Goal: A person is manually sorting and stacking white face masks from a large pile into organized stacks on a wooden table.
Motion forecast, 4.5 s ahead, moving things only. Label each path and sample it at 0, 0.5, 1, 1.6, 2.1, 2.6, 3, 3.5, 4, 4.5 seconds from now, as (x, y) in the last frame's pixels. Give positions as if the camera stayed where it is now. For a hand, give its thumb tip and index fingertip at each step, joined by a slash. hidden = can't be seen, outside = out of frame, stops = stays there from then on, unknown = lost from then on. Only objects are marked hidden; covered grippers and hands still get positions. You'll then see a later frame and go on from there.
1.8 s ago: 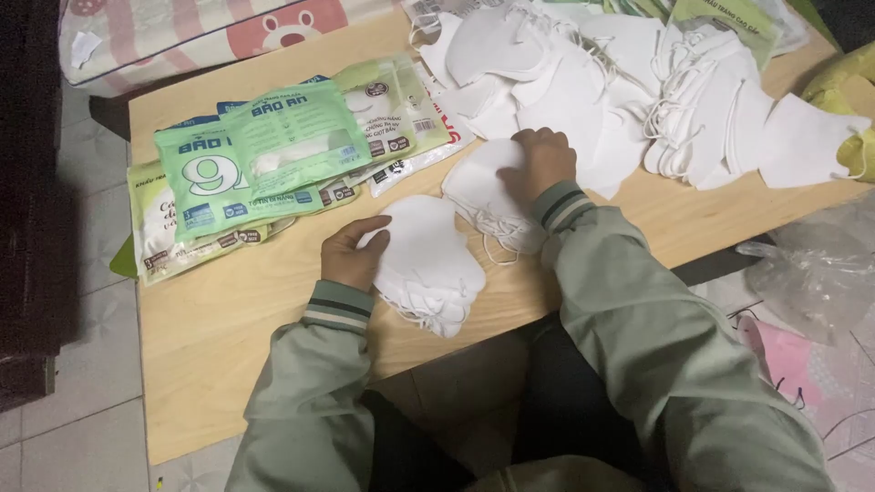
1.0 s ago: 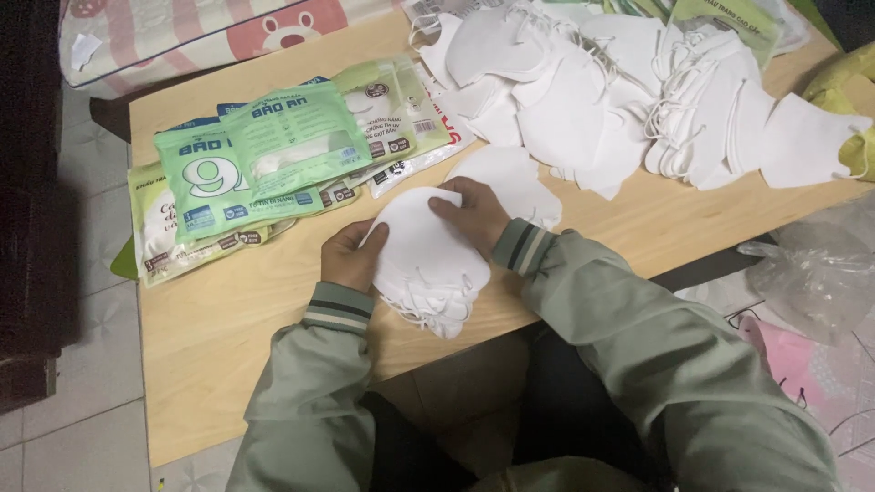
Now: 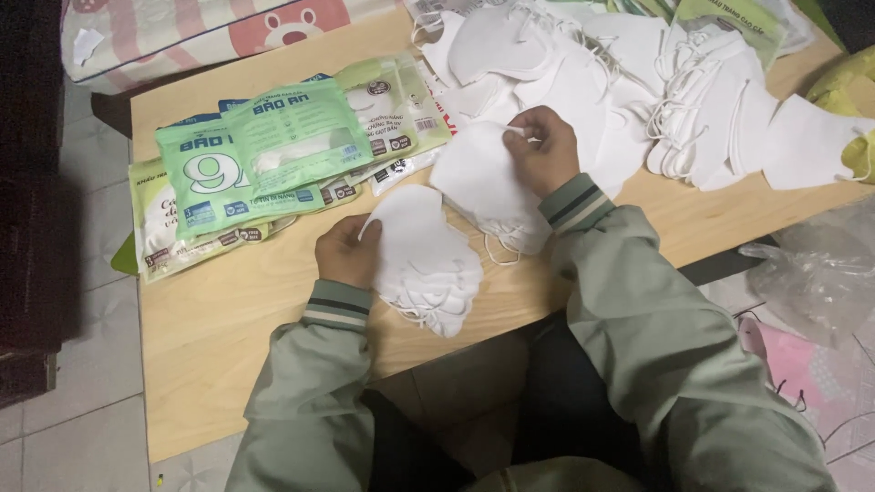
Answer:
white face mask: (485, 175) (433, 221) (413, 219) (418, 228) (415, 230) hidden hidden hidden hidden hidden
white face mask: hidden (506, 181) (506, 181) (492, 176) (498, 164) (437, 216) (428, 221) (442, 181) (415, 229) (417, 231)
left hand: (373, 227)/(375, 222) (371, 223)/(374, 213) (358, 218)/(363, 207) (366, 224)/(368, 214) (364, 226)/(366, 217) (366, 224)/(370, 210) (376, 223)/(380, 210) (369, 223)/(373, 211) (369, 224)/(363, 208) (368, 225)/(350, 192)
right hand: (511, 133)/(514, 122) (452, 182)/(453, 177) (496, 175)/(508, 146) (503, 174)/(514, 133) (510, 145)/(518, 119) (447, 180)/(452, 166) (433, 194)/(436, 182) (460, 149)/(463, 140) (458, 166)/(462, 153) (495, 182)/(516, 143)

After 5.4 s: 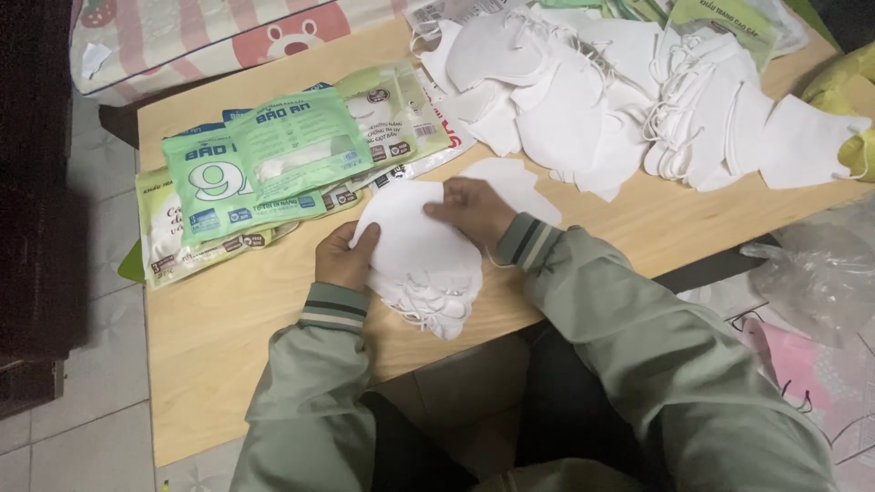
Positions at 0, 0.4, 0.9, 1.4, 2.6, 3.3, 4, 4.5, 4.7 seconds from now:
white face mask: (513, 184) (513, 184) (513, 184) (473, 199) (426, 222) (418, 212) (424, 225) (428, 203) (422, 217)
left hand: (369, 226)/(371, 222) (367, 227)/(373, 225) (375, 231)/(374, 228) (364, 227)/(366, 218) (369, 220)/(384, 214) (363, 223)/(359, 212) (360, 225)/(363, 213) (358, 225)/(366, 212) (351, 211)/(366, 212)
right hand: (430, 211)/(435, 206) (497, 189)/(512, 157) (503, 183)/(503, 170) (491, 194)/(502, 166) (439, 187)/(436, 188) (448, 175)/(450, 144) (451, 188)/(441, 172) (475, 153)/(460, 146) (460, 175)/(447, 168)

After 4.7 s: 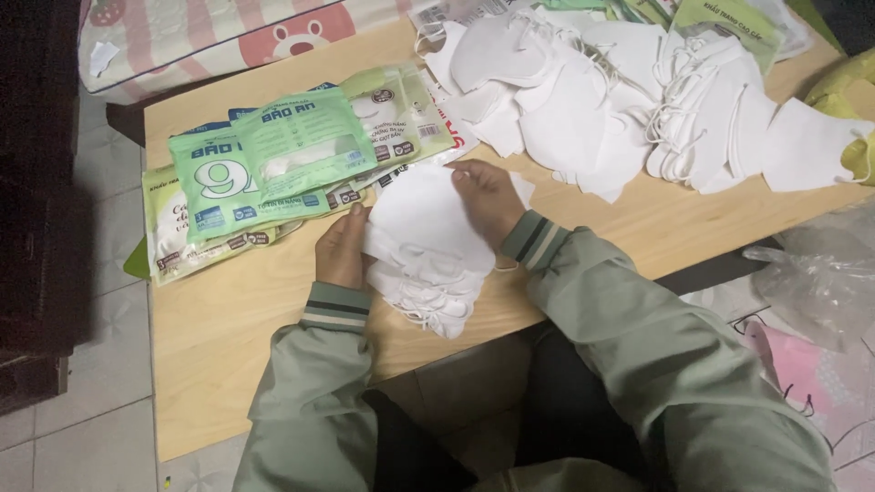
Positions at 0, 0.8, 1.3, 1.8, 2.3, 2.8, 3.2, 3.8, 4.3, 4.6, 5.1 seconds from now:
stack of white face masks: (431, 295) (431, 295) (431, 295) (431, 295) (431, 295) (431, 295) (431, 295) (431, 295) (431, 295) (431, 295) (440, 262)
white face mask: (428, 219) (423, 230) (417, 218) (412, 208) (409, 208) hidden hidden hidden hidden hidden hidden
white face mask: hidden (499, 203) (499, 203) (499, 196) (486, 165) (434, 203) (405, 188) (413, 206) hidden hidden hidden
white face mask: hidden hidden hidden hidden hidden (521, 156) (521, 156) (492, 152) (411, 190) (328, 180) (337, 186)
left hand: (354, 210)/(369, 211) (380, 229)/(377, 219) (369, 213)/(366, 202) (363, 188)/(369, 178) (358, 200)/(366, 188) (375, 194)/(389, 184) (341, 193)/(342, 175) (357, 202)/(363, 189) (368, 195)/(368, 184) (284, 191)/(282, 176) (292, 196)/(290, 179)
right hand: (463, 176)/(451, 168) (445, 199)/(431, 176) (500, 182)/(509, 155) (516, 163)/(509, 152) (523, 127)/(514, 124) (468, 171)/(462, 170) (519, 169)/(529, 144) (519, 141)/(512, 131) (440, 181)/(443, 177) (418, 225)/(434, 183) (416, 268)/(436, 191)

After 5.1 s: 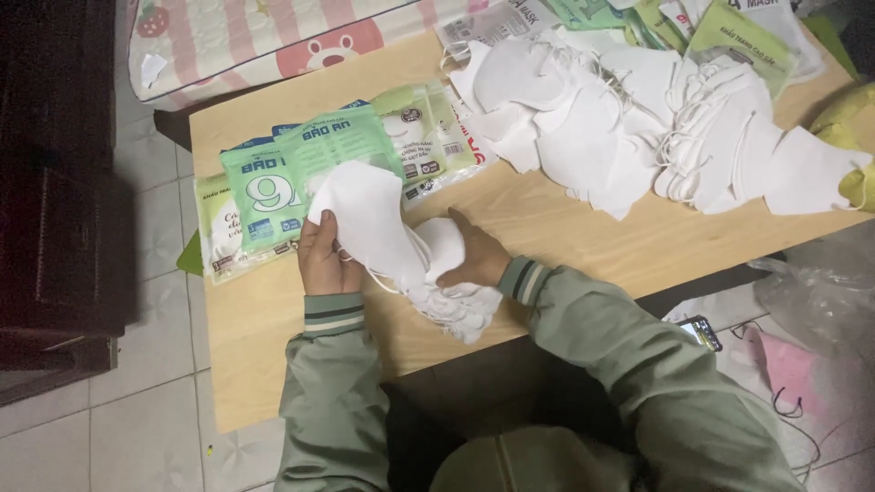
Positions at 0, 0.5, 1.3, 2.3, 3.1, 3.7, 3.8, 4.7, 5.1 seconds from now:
stack of white face masks: (455, 277) (536, 202) (536, 194) stops
white face mask: (368, 217) (407, 232) hidden hidden hidden hidden hidden hidden hidden
white face mask: hidden hidden (463, 217) (408, 232) (417, 235) hidden hidden hidden hidden
white face mask: hidden hidden hidden (519, 175) (499, 161) (428, 236) (424, 237) (431, 245) hidden
white face mask: hidden hidden hidden hidden hidden hidden hidden (516, 184) (461, 211)
left hand: (324, 217)/(322, 201) (362, 218)/(361, 205) (396, 221)/(392, 206) (373, 224)/(376, 208) (382, 228)/(384, 211) (396, 228)/(382, 217) (396, 229)/(363, 203) (402, 233)/(400, 220) (395, 225)/(392, 217)
right hand: (434, 282)/(453, 209) (537, 198)/(566, 146) (494, 193)/(499, 196) (533, 177)/(555, 156) (517, 157)/(522, 144) (499, 180)/(499, 164) (534, 168)/(541, 151) (542, 174)/(546, 148) (494, 188)/(498, 179)

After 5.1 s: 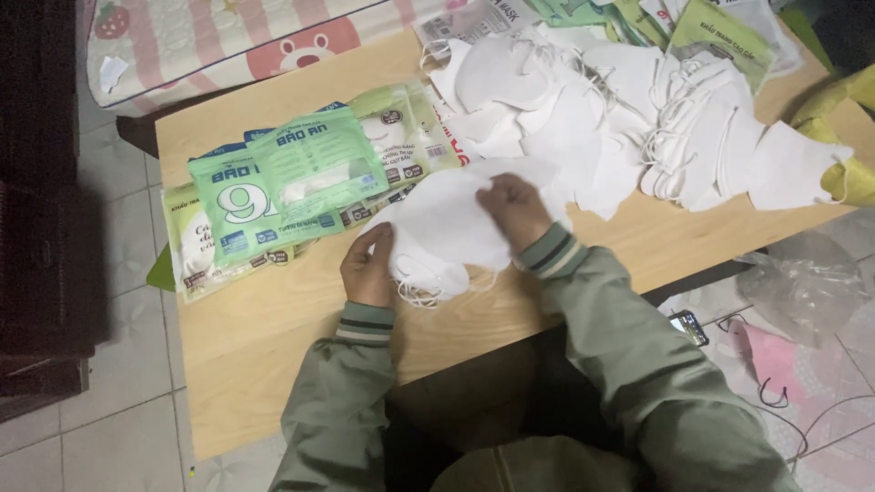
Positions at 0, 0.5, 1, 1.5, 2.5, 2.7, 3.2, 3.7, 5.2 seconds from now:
white face mask: (450, 217) (413, 244) (414, 248) hidden hidden hidden hidden hidden hidden
white face mask: hidden hidden (499, 191) (439, 238) (421, 252) (421, 252) (422, 252) hidden hidden
white face mask: hidden hidden hidden hidden (503, 193) (503, 193) (493, 198) (427, 253) hidden
left hand: (383, 233)/(379, 225) (385, 238)/(358, 217) (389, 242)/(383, 223) (382, 229)/(378, 220) (392, 240)/(388, 225) (393, 240)/(389, 225) (385, 234)/(383, 225) (392, 238)/(381, 225) (390, 235)/(390, 231)
right hand: (483, 194)/(486, 185) (484, 185)/(483, 172) (523, 190)/(535, 173) (464, 213)/(460, 202) (528, 186)/(542, 162) (533, 186)/(540, 162) (512, 177)/(515, 163) (479, 196)/(476, 183) (446, 231)/(452, 209)

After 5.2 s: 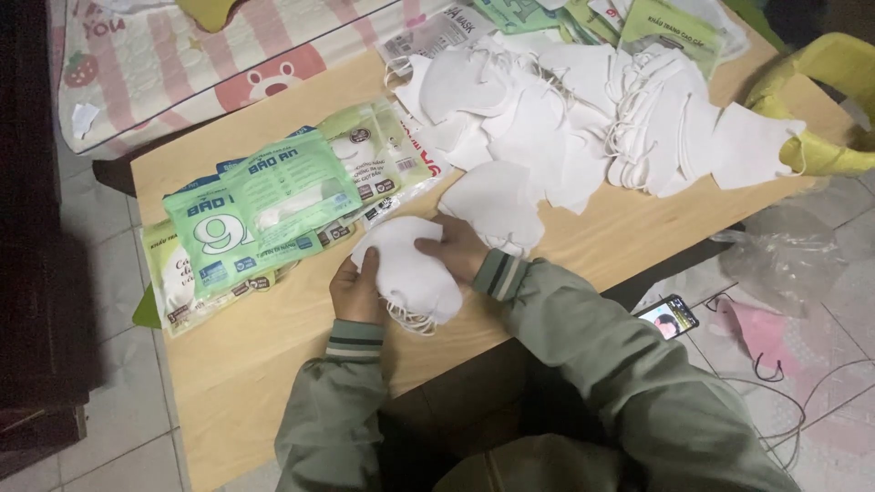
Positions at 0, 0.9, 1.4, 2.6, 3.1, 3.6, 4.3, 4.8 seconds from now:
white face mask: (494, 200) (494, 200) (427, 247) (412, 265) (412, 265) hidden hidden hidden
white face mask: hidden hidden (492, 194) (492, 194) (494, 185) (417, 246) (406, 258) (408, 259)
right hand: (421, 243)/(427, 220) (505, 181)/(508, 165) (444, 222)/(444, 210) (516, 191)/(530, 164) (517, 168)/(523, 157) (433, 226)/(442, 210) (503, 190)/(515, 164) (516, 183)/(516, 168)

